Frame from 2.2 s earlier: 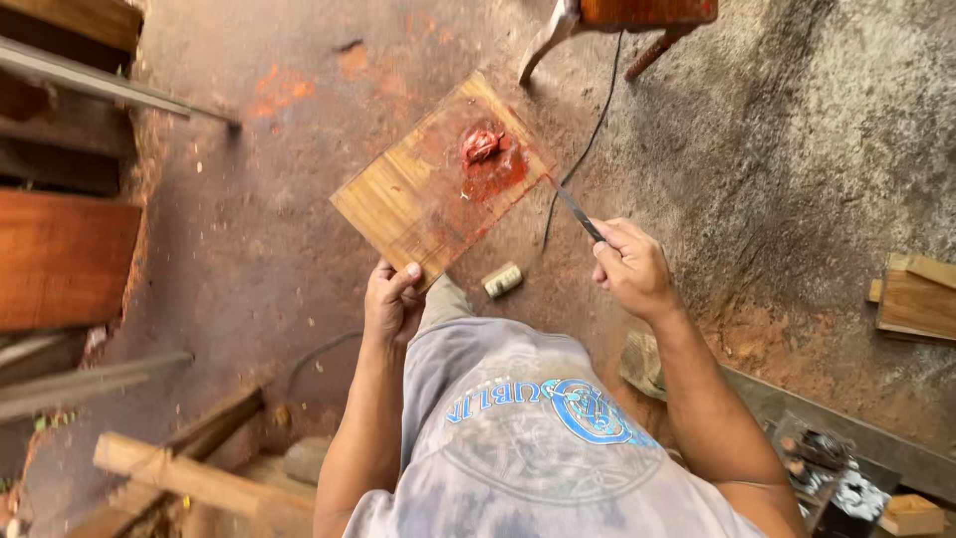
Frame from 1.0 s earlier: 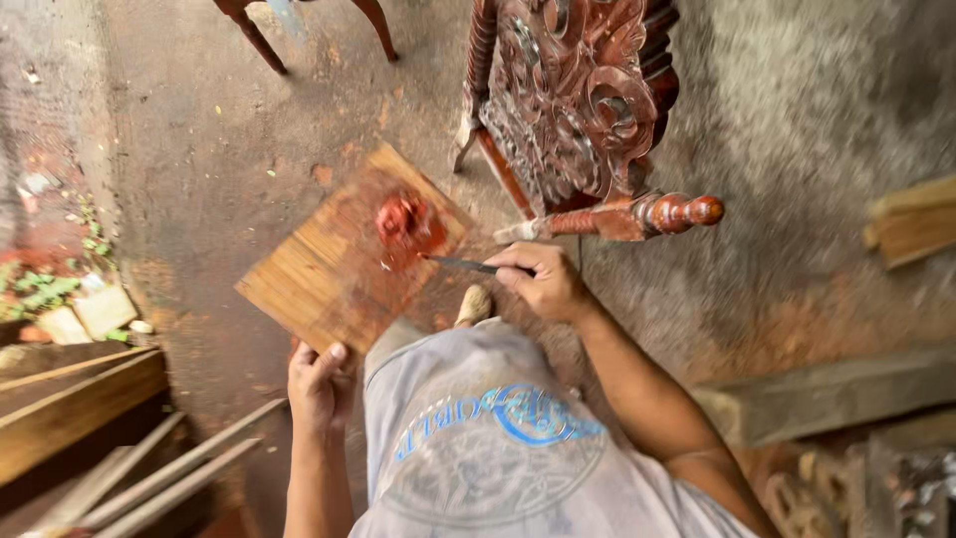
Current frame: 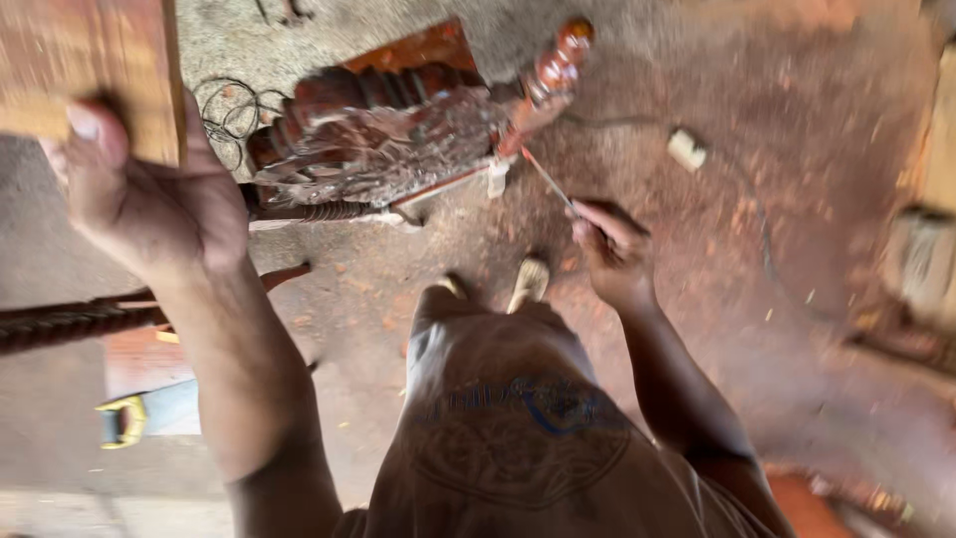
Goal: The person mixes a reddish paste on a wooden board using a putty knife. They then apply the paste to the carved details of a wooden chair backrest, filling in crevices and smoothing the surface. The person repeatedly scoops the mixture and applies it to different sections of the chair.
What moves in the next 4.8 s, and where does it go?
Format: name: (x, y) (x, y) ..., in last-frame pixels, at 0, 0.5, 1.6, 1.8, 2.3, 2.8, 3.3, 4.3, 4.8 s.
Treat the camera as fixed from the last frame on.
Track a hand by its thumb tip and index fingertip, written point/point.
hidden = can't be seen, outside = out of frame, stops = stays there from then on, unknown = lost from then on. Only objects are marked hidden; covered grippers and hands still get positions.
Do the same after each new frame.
wooden board with red paste: (82, 60) outside outside outside outside outside outside outside outside
putty knife with black handle: (556, 188) (526, 190) (506, 158) (500, 171) (505, 152) (504, 157) (509, 151) (501, 158) (504, 142)
left hand: (85, 128)/(66, 80) (151, 47)/outside (160, 44)/outside (144, 41)/outside (136, 33)/outside (143, 25)/outside (123, 25)/outside (135, 29)/outside (143, 26)/outside
right hand: (579, 228)/(575, 207) (523, 216)/(531, 200) (494, 182)/(512, 169) (491, 187)/(510, 177) (491, 184)/(509, 172) (490, 176)/(508, 161) (500, 185)/(511, 166) (492, 174)/(512, 166) (488, 182)/(502, 170)

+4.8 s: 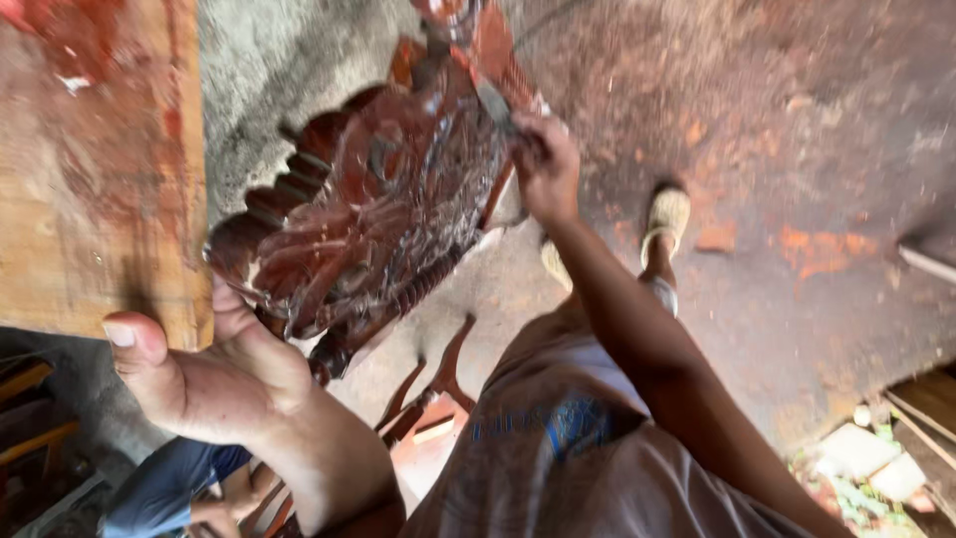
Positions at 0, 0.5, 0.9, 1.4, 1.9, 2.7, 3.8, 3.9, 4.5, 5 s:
wooden board with red paste: (93, 149) (62, 178) (45, 243) (25, 297) (51, 302) (75, 310) (94, 304) stops
putty knife with black handle: (497, 111) (496, 112) (509, 118) (486, 130) (478, 121) (461, 111) (443, 96) (432, 100) (446, 96) (458, 97)
left hand: (114, 336)/(118, 269) (131, 347)/(117, 285) (147, 341)/(140, 314) (141, 350)/(129, 317) (152, 336)/(150, 317) (152, 336)/(143, 312) (151, 332)/(144, 308) (148, 330)/(138, 308) (150, 336)/(146, 316) (147, 337)/(139, 316)
right hand: (518, 158)/(519, 136) (516, 149)/(515, 123) (538, 164)/(529, 136) (529, 159)/(495, 133) (515, 145)/(468, 121) (509, 155)/(480, 128) (481, 123)/(484, 110) (468, 126)/(466, 108) (487, 126)/(476, 101) (497, 133)/(484, 110)

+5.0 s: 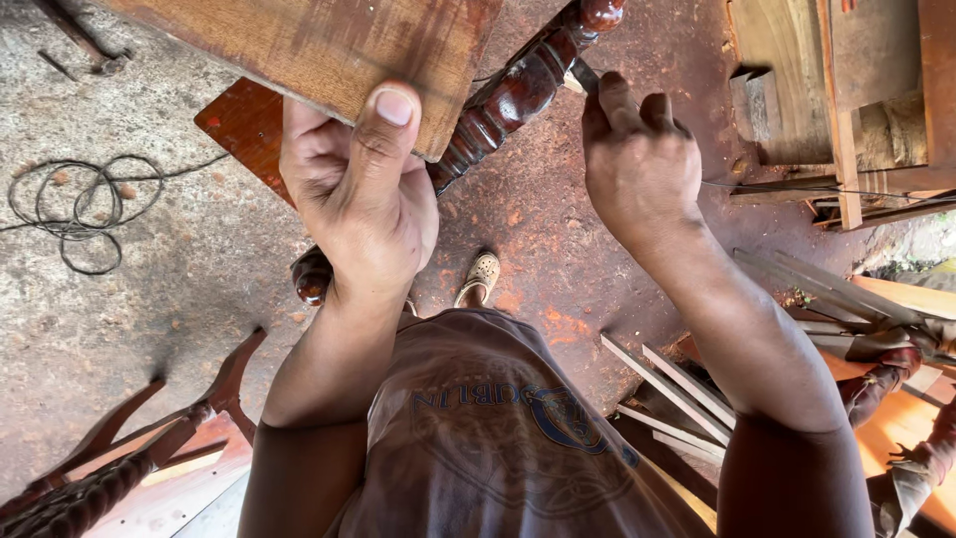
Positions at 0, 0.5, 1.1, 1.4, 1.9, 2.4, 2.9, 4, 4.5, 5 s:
wooden board with red paste: (332, 45) (321, 49) (305, 44) (314, 71) (333, 82) (334, 84) (322, 78) (664, 165) (659, 164) (548, 113)
putty knife with black handle: (587, 78) (600, 103) (596, 77) (583, 62) (581, 57) (582, 62) hidden (816, 225) (786, 204) (731, 197)
left hand: (387, 113)/(367, 87) (384, 115)/(367, 95) (373, 118)/(356, 90) (371, 117)/(355, 98) (371, 119)/(357, 104) (369, 115)/(356, 100) (358, 134)/(345, 112) (626, 307)/(617, 285) (621, 306)/(609, 280) (600, 212)/(582, 173)
right hand: (607, 116)/(598, 97) (625, 148)/(607, 119) (626, 132)/(612, 97) (622, 122)/(605, 82) (620, 100)/(605, 70) (624, 104)/(610, 77) (668, 164)/(649, 137) (839, 253)/(845, 236) (808, 235)/(807, 217) (726, 235)/(727, 219)

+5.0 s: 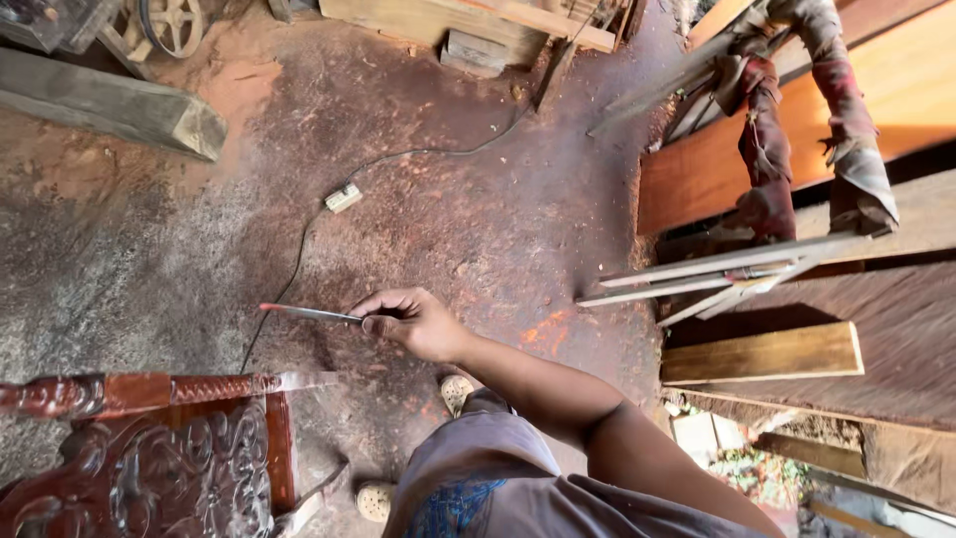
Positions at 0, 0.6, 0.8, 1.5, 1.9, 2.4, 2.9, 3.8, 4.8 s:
putty knife with black handle: (329, 315) (243, 439) (213, 435) (190, 433) (191, 436) (190, 436) (185, 430) outside outside
left hand: (191, 516)/(151, 509) outside outside outside outside outside outside outside outside
right hand: (365, 332)/(351, 323) (271, 454)/(262, 436) (244, 446)/(231, 430) (202, 450)/(203, 430) (203, 452)/(203, 433) (205, 451)/(200, 432) (207, 446)/(203, 427) outside outside

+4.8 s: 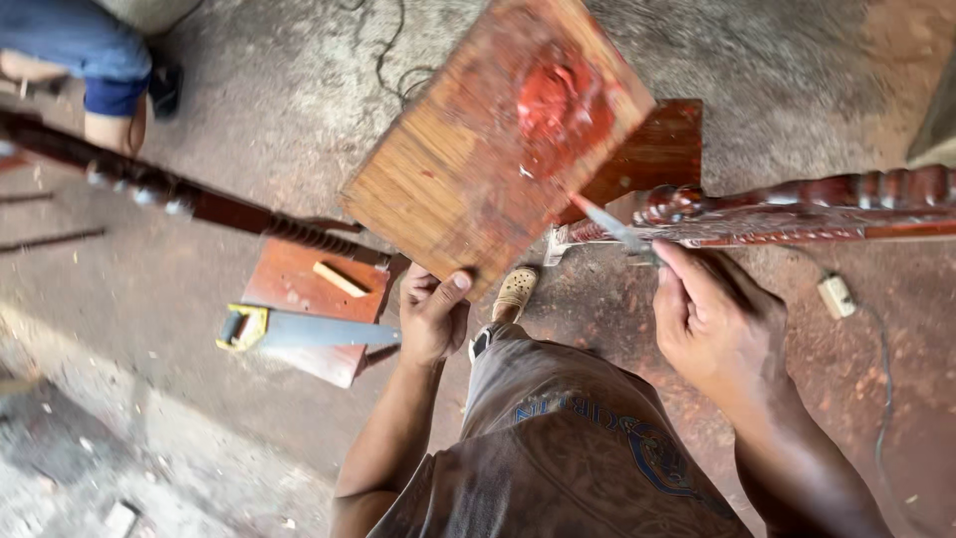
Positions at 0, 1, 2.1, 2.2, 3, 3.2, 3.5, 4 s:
wooden board with red paste: (496, 146) (471, 167) (559, 124) (559, 128) (542, 132) stops
putty knife with black handle: (624, 235) (720, 266) (645, 246) (647, 254) (650, 237) (649, 234) (649, 235) (639, 248)
left hand: (460, 275)/(456, 249) (447, 295)/(441, 267) (519, 214)/(517, 184) (519, 215)/(517, 185) (495, 224)/(493, 197) stops
right hand: (667, 266)/(660, 235) (731, 292)/(732, 273) (645, 258)/(654, 251) (646, 261)/(656, 254) (652, 253)/(660, 239) (648, 243)/(661, 232) (648, 244)/(662, 233) (642, 256)/(649, 247)

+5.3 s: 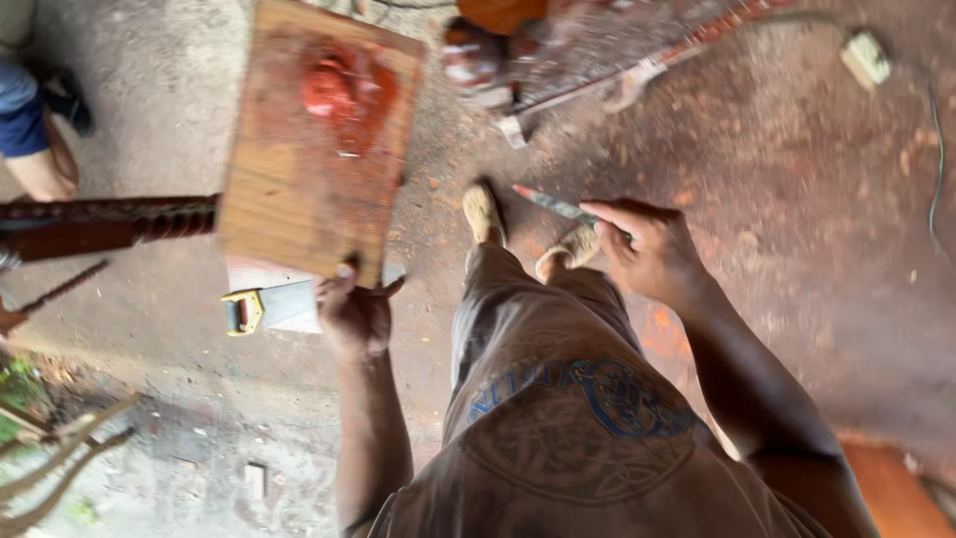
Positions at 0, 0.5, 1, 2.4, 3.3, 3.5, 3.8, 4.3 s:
wooden board with red paste: (320, 142) (316, 161) (299, 159) (357, 189) (367, 192) stops
putty knife with black handle: (565, 209) (379, 166) (375, 156) (556, 111) (552, 121) stops
left hand: (347, 268)/(338, 242) (325, 287)/(319, 268) (313, 280)/(308, 263) (361, 302)/(350, 275) (367, 299)/(358, 275) stops
right hand: (601, 224)/(590, 204) (426, 186)/(397, 164) (421, 177)/(392, 162) (563, 131)/(568, 111) (558, 138)/(567, 120) (563, 137)/(569, 119) stops

